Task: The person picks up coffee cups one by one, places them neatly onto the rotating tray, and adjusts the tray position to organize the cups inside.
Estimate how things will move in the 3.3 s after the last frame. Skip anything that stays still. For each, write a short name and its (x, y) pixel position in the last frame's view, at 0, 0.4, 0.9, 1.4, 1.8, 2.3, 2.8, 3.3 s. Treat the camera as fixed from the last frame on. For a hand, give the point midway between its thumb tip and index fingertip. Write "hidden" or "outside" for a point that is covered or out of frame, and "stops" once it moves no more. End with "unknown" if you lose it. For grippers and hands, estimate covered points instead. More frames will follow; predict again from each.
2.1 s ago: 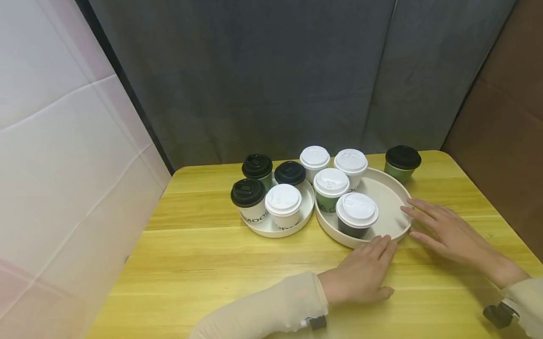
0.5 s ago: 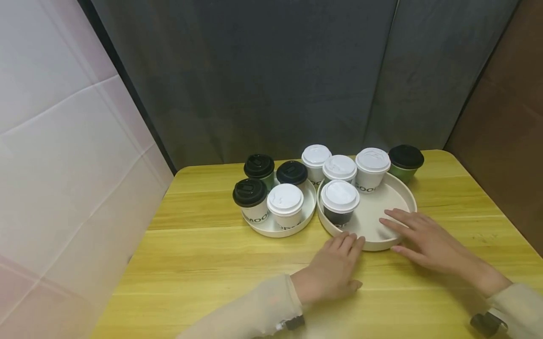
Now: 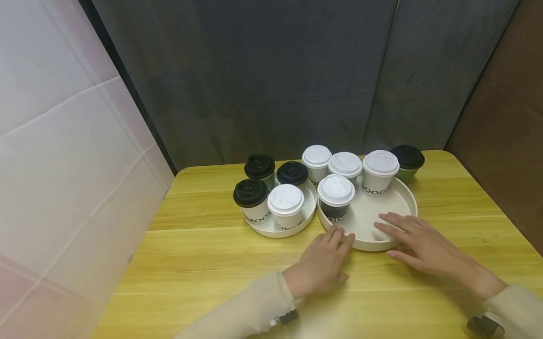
left hand: (340, 253) (333, 249) (327, 244) (337, 241) (361, 239) (385, 226) (403, 207) (408, 202)
right hand: (368, 238) (364, 241) (362, 243) (366, 236) (375, 227) (394, 203) (409, 168) (403, 156)

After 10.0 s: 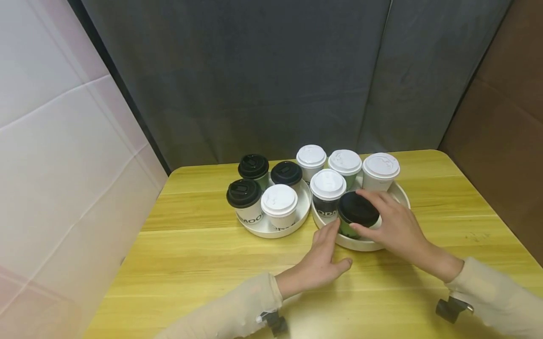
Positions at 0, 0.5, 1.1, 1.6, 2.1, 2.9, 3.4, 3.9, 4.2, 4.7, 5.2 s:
green cup with black lid: (356, 215) (354, 216) (352, 216) (352, 215) (352, 216) (352, 216) (352, 216) (350, 216) (344, 213) (337, 209) (332, 204)
black cup with white lid: (327, 192) (327, 192) (327, 192) (327, 192) (327, 192) (327, 192) (327, 192) (326, 191) (327, 186) (330, 180) (332, 176)
green cup with white lid: (344, 169) (344, 169) (344, 169) (344, 169) (344, 169) (344, 169) (344, 169) (347, 170) (352, 168) (358, 168) (363, 169)
white cup with white lid: (379, 174) (379, 174) (379, 174) (379, 174) (379, 174) (379, 174) (379, 174) (381, 178) (386, 181) (390, 185) (393, 190)
right hand: (342, 209) (339, 209) (338, 211) (338, 211) (350, 207) (376, 221) (382, 228) (380, 229) (376, 231) (365, 237) (358, 241)

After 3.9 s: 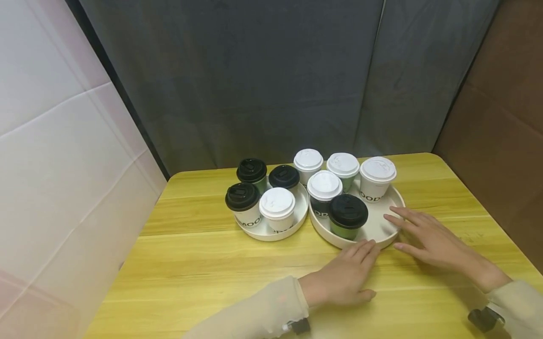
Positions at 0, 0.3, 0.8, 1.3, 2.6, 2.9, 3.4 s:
green cup with black lid: (347, 218) (341, 215) (334, 211) (329, 206) (325, 198) stops
black cup with white lid: (323, 193) (324, 188) (326, 182) (329, 178) (336, 173) stops
green cup with white lid: (343, 172) (348, 171) (354, 170) (359, 171) (370, 174) stops
white cup with white lid: (376, 179) (381, 182) (385, 186) (387, 191) (390, 200) stops
left hand: (364, 267) (354, 265) (340, 259) (331, 253) (316, 243) (318, 244) (314, 204)
right hand: (377, 230) (373, 232) (362, 238) (355, 242) (343, 246) (340, 242) (329, 214)

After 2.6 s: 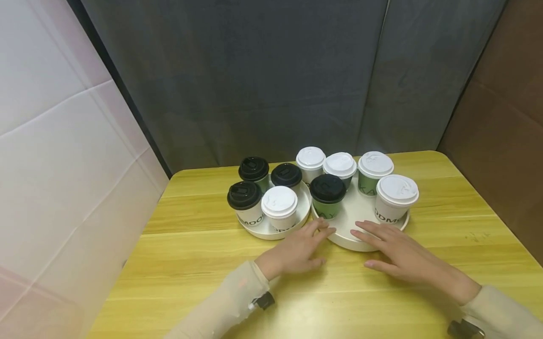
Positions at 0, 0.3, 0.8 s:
left hand: (319, 242) (321, 244) (316, 203)
right hand: (345, 246) (343, 241) (332, 213)

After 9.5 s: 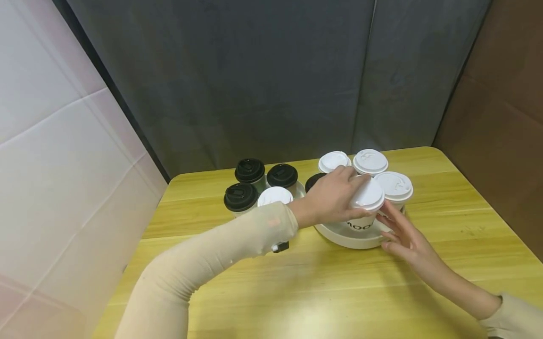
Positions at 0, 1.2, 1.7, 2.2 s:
white cup with white lid: (364, 204) (362, 213) stops
left hand: (357, 194) (355, 206) stops
right hand: (370, 218) (367, 227) stops

